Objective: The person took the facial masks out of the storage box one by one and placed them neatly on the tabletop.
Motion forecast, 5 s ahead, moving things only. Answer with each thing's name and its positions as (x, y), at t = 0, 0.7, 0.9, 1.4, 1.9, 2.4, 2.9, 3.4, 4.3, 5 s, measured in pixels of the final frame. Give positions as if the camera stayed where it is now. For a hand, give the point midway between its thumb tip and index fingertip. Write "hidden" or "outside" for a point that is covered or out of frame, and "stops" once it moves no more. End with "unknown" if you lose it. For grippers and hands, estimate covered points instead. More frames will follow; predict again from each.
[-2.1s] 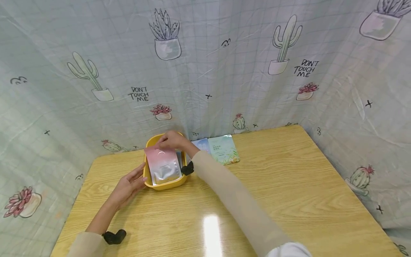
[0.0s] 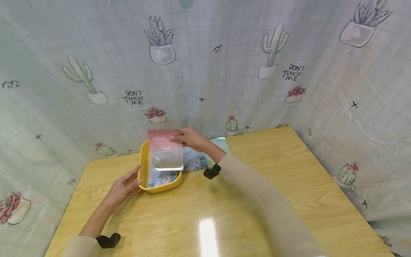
pink and silver facial mask packet: (166, 150) (185, 142) (190, 141) (202, 140) (214, 142) (224, 138) (239, 138) (247, 140) (244, 149) (243, 147)
right hand: (168, 141) (187, 133) (191, 132) (207, 130) (216, 129) (228, 127) (243, 126) (251, 130) (248, 139) (249, 136)

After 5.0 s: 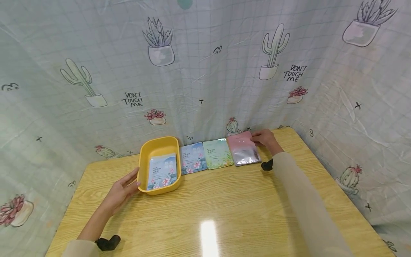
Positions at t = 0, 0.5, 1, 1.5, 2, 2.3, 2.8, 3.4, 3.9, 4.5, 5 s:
right hand: (250, 138) (249, 137) (249, 138) (250, 135) (235, 136) (221, 139) (196, 143) (184, 143) (174, 155) (159, 158) (160, 159)

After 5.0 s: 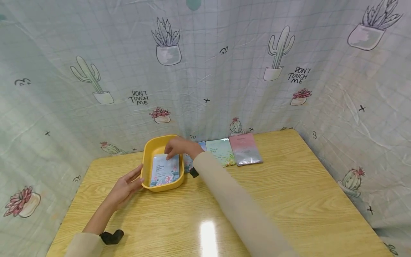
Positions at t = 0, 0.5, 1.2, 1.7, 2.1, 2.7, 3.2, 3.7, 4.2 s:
right hand: (163, 157) (166, 158) (156, 161) (157, 162) (159, 159) (158, 155) (164, 157) (165, 158) (170, 155)

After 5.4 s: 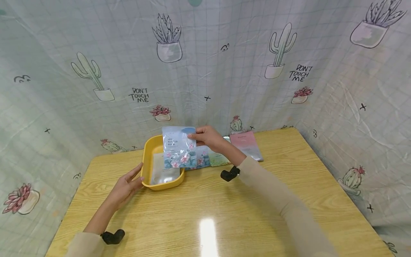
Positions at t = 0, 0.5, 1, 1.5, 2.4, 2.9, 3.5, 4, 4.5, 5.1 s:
blue floral facial mask packet: (179, 147) (199, 157) (203, 174) (197, 184) (198, 190) (198, 189) (198, 190) (198, 190) (192, 188) (192, 188)
right hand: (195, 136) (215, 146) (216, 165) (207, 173) (209, 176) (208, 172) (209, 172) (209, 172) (210, 168) (201, 157)

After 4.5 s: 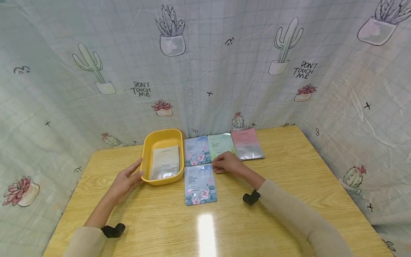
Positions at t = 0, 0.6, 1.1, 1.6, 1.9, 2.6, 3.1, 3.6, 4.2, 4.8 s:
right hand: (211, 164) (203, 154) (185, 147) (168, 145) (163, 148) (161, 149) (155, 153) (158, 151) (157, 144) (160, 144)

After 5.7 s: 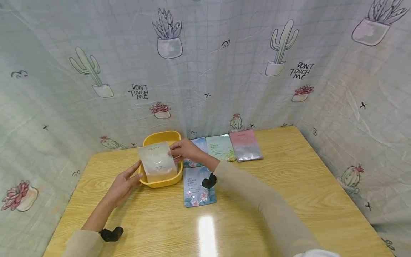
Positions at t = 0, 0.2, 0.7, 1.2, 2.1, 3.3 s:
cream and silver facial mask packet: (158, 161) (158, 161) (163, 151) (178, 145) (204, 148) (230, 179)
right hand: (166, 154) (165, 155) (172, 142) (188, 138) (214, 140) (238, 171)

